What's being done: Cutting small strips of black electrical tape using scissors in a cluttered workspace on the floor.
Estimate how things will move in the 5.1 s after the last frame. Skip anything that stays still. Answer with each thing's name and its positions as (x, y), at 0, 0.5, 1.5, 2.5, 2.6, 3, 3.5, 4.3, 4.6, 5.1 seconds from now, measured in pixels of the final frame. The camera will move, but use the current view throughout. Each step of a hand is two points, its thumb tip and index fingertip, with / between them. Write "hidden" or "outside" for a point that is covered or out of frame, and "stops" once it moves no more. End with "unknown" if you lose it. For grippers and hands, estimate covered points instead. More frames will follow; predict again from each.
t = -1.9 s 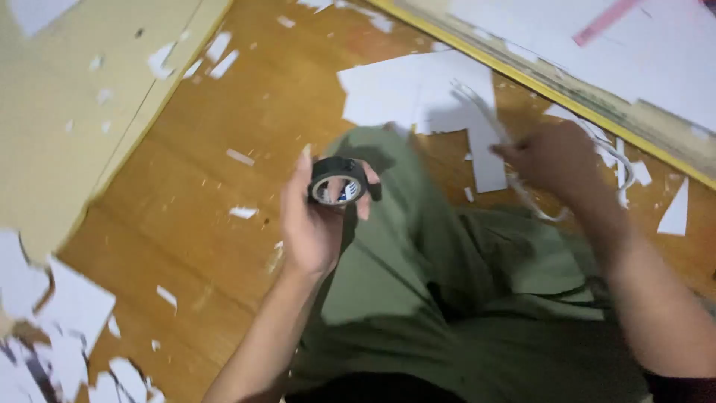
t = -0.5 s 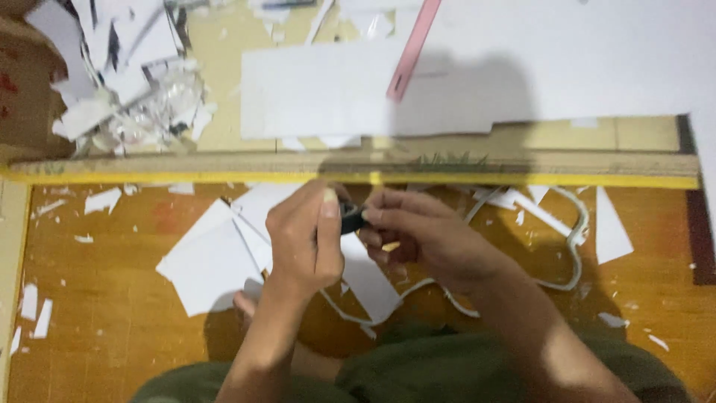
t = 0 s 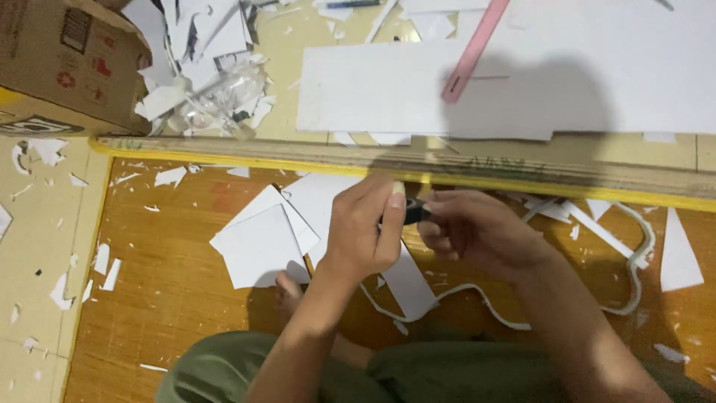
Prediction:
black electrical tape roll: (412, 210) (407, 203) (396, 203) (271, 212) (274, 226) (271, 236) (293, 238) (328, 241) (340, 236) (348, 238)
white flat cable strip: (515, 325) (515, 325) (515, 325) (513, 313) (512, 318) (497, 312) (495, 300) (541, 321) (564, 316) (589, 303)
left hand: (396, 187)/(396, 222) (412, 184)/(401, 208) (407, 191)/(389, 204) (254, 197)/(266, 175) (253, 215)/(268, 175) (243, 233)/(261, 186) (294, 243)/(291, 191) (344, 242)/(348, 231) (361, 237)/(360, 231) (357, 225)/(367, 234)
right hand: (435, 202)/(427, 213) (436, 205)/(432, 213) (431, 215)/(433, 224) (357, 238)/(344, 229) (364, 237)/(343, 224) (357, 265)/(339, 251) (374, 242)/(366, 215) (355, 247)/(358, 240) (370, 242)/(382, 238) (400, 219)/(413, 218)

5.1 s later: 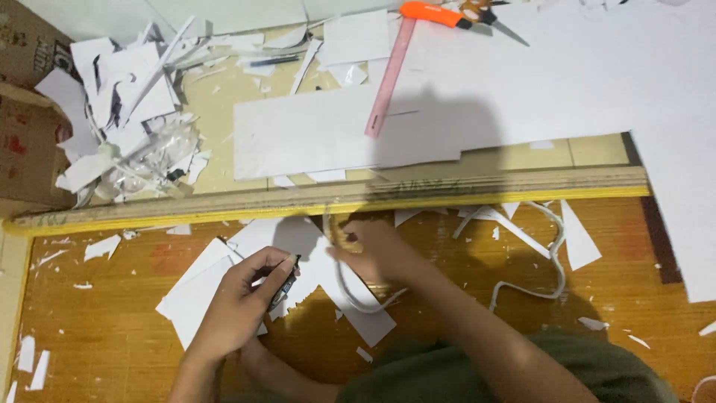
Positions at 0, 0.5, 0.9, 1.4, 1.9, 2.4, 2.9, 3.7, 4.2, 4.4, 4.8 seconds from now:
black electrical tape roll: (283, 282) (290, 273) (288, 267) (299, 273) (304, 266) (279, 242) (271, 243) (298, 251) (285, 233) (276, 236) (269, 237)
orange-handled scissors: (488, 17) (488, 17) (461, 28) (429, 287) (388, 352) (358, 278) (355, 301) (354, 291) (373, 269) (363, 249) (340, 254)
white flat cable strip: (498, 291) (440, 300) stops
left hand: (289, 268)/(300, 274) (294, 264)/(303, 272) (301, 252)/(309, 261) (290, 233)/(302, 248) (296, 223)/(312, 233) (255, 224)/(277, 194) (244, 236)/(249, 190) (282, 240)/(284, 195) (262, 213)/(288, 201) (277, 208)/(286, 207) (253, 207)/(268, 210)
right hand: (330, 253)/(344, 249) (475, 44)/(488, 15) (476, 64)/(485, 63) (451, 189)/(440, 208) (397, 364)/(400, 354) (376, 298)/(350, 296) (359, 333)/(362, 330) (356, 320)/(361, 324) (379, 287)/(376, 299) (370, 266)/(382, 263) (358, 261)/(359, 253)

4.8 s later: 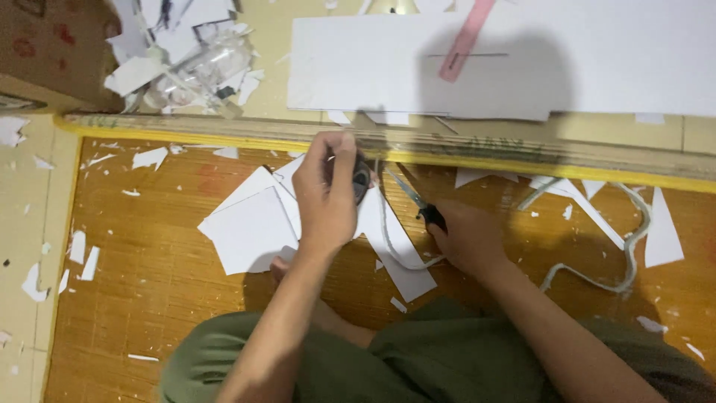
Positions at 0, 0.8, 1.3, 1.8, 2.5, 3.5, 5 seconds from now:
black electrical tape roll: (360, 179) (330, 167) (227, 174) (290, 184) (409, 216) (434, 214) (429, 190)
orange-handled scissors: (428, 213) (457, 179) outside (466, 197) (462, 205) (461, 197) (475, 196)
left hand: (350, 140)/(363, 147) (312, 134)/(339, 161) (156, 148)/(214, 152) (219, 157)/(305, 162) (428, 212)/(423, 189) (457, 200)/(448, 175) (391, 153)/(428, 175)
right hand: (431, 222)/(432, 213) (438, 204)/(439, 192) (177, 11)/outside (446, 219)/(440, 210) (442, 226)/(438, 222) (450, 216)/(444, 227) (444, 214)/(455, 192)

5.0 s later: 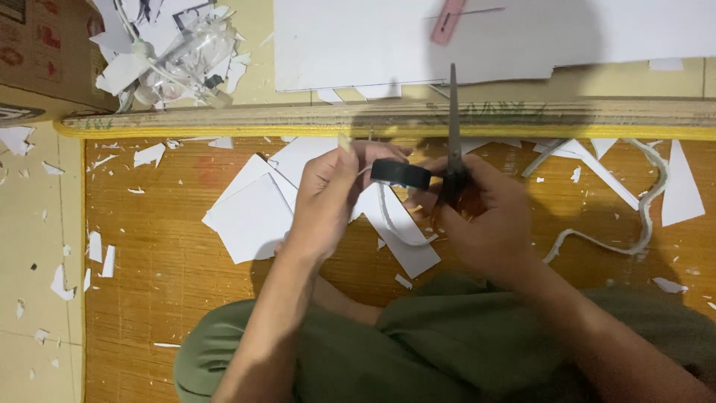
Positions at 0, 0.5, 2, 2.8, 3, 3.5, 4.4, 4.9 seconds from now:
black electrical tape roll: (401, 174) (404, 180) (400, 186) (407, 190) (406, 197) (403, 191) (399, 185) (378, 186)
orange-handled scissors: (454, 174) (450, 178) (448, 172) (458, 169) (454, 173) (452, 167) (445, 170) (421, 190)
left hand: (349, 140)/(397, 158) (403, 195)/(400, 162) (377, 158)/(389, 169) (385, 169)/(384, 163) (384, 174)/(385, 172) (378, 159)/(396, 161) (375, 165)/(381, 166) (354, 151)/(363, 156)
right hand: (423, 196)/(433, 172) (433, 197)/(436, 162) (429, 203)/(421, 180) (435, 191)/(431, 179) (438, 198)/(431, 188) (433, 189)/(425, 185) (424, 190)/(413, 176) (405, 197)/(394, 198)

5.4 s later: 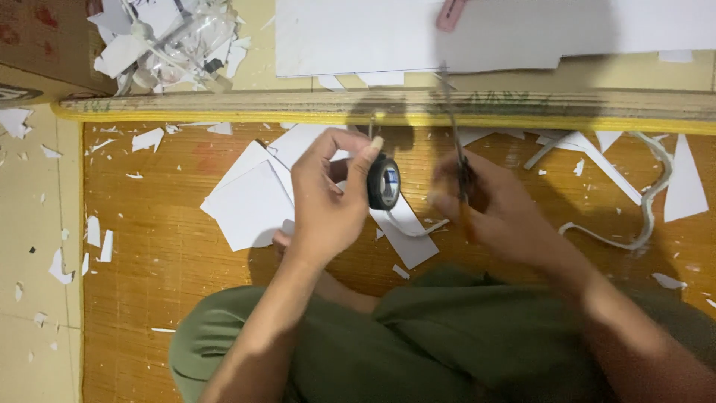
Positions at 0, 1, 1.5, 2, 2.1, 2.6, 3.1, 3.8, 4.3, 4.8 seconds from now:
black electrical tape roll: (384, 182) (419, 210) (402, 201) (393, 203) (393, 203) (360, 187) (378, 202) (386, 210) (379, 208) (368, 242)
orange-handled scissors: (463, 174) (439, 181) (426, 185) (414, 192) (413, 192) (461, 175) (471, 198) (467, 207) (456, 207) (459, 199)
left hand: (374, 144)/(379, 149) (411, 180)/(416, 179) (396, 162)/(403, 165) (390, 163)/(400, 166) (389, 162)/(399, 166) (361, 141)/(368, 141) (387, 158)/(390, 157) (402, 169)/(404, 175) (403, 168)/(403, 175) (368, 131)/(378, 133)
right hand: (434, 195)/(433, 187) (434, 201)/(452, 215) (412, 197)/(418, 217) (395, 202)/(410, 225) (392, 206)/(408, 222) (451, 206)/(472, 209) (463, 241)/(489, 248) (473, 244)/(497, 257) (461, 244)/(496, 252) (461, 223)/(489, 234)

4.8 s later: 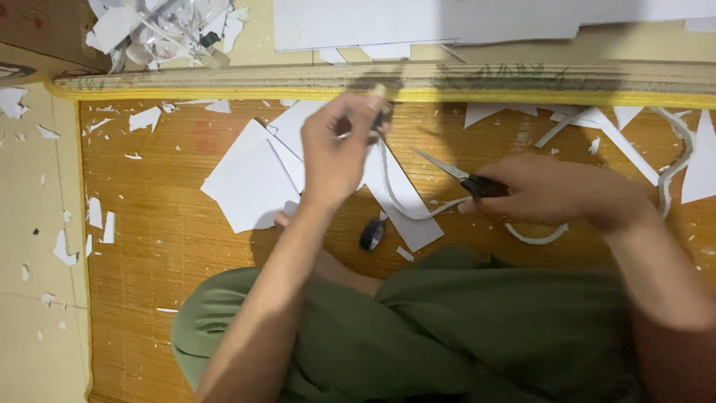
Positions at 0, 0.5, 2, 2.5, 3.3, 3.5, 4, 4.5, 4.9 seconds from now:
black electrical tape roll: (373, 234) (373, 234) (485, 27) hidden hidden hidden hidden hidden hidden
orange-handled scissors: (475, 184) (451, 161) (472, 146) stops
white flat cable strip: (539, 241) (539, 241) (539, 241) (546, 252) (629, 220) (633, 216) (620, 213) (602, 212) (591, 210)
short strip of black tape: (378, 118) (269, 57) (290, 64) (308, 62) (390, 150) (395, 156) stops
left hand: (374, 106)/(385, 108) (287, 67)/(283, 57) (311, 75)/(297, 55) (326, 77)/(313, 54) (398, 176)/(388, 62) (397, 183)/(399, 71) (397, 185)/(393, 78) (392, 182)/(396, 104) (392, 184)/(408, 143)
right hand: (471, 206)/(500, 218) (448, 172)/(453, 167) (479, 56)/outside (378, 155)/(391, 159) (434, 191)/(414, 168) (441, 196)/(421, 177) (439, 185)/(424, 180) (437, 192)/(424, 186) (433, 194)/(421, 187)

